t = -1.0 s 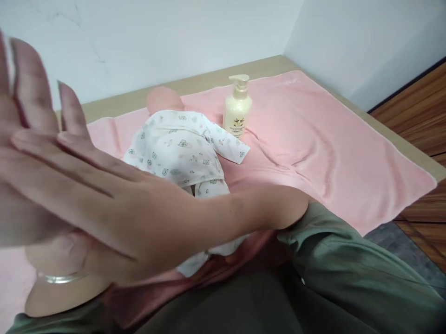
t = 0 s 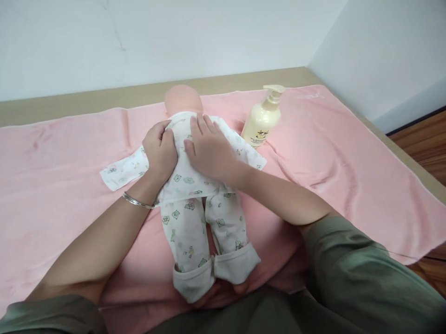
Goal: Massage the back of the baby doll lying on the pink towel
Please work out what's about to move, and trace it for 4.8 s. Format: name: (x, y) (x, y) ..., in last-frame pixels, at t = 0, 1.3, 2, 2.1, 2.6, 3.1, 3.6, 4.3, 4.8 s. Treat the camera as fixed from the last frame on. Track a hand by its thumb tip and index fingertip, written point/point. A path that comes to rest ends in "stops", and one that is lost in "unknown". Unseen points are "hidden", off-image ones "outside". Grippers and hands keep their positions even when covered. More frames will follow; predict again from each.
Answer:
left hand: (168, 130)/(177, 126) (167, 130)/(176, 125) (168, 133)/(176, 123) (169, 132)/(176, 121) (178, 133)/(184, 129) (183, 135)/(175, 145) (187, 136)/(179, 146) (184, 132)/(183, 137) (180, 132)/(184, 127)
right hand: (189, 143)/(189, 119) (182, 150)/(180, 126) (182, 144)/(187, 126) (185, 133)/(191, 120) (187, 138)/(194, 128) (190, 134)/(195, 124) (192, 127)/(197, 120) (190, 128)/(196, 131) (188, 131)/(191, 119)

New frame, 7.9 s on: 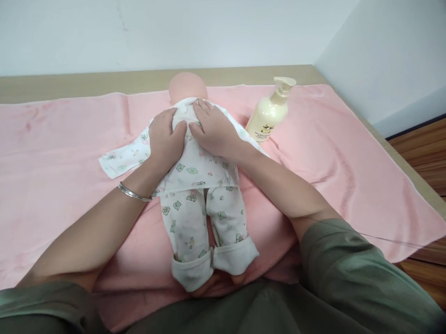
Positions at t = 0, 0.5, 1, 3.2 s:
right hand: (191, 120)/(193, 102) (193, 124)/(193, 102) (192, 135)/(190, 116) (198, 132)/(192, 131)

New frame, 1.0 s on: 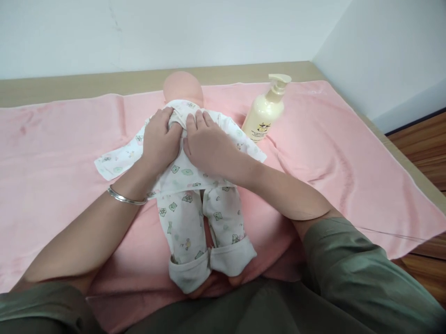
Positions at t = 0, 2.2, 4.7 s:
right hand: (187, 135)/(185, 116) (193, 132)/(187, 131) (184, 119)/(187, 108)

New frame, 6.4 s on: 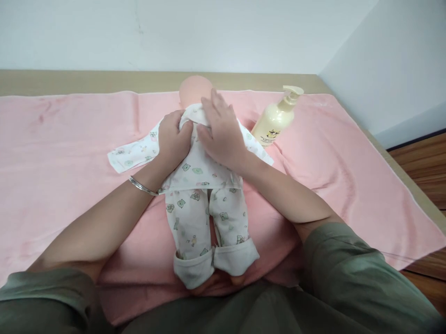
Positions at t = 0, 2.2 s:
right hand: (201, 124)/(199, 100) (276, 62)/(262, 37)

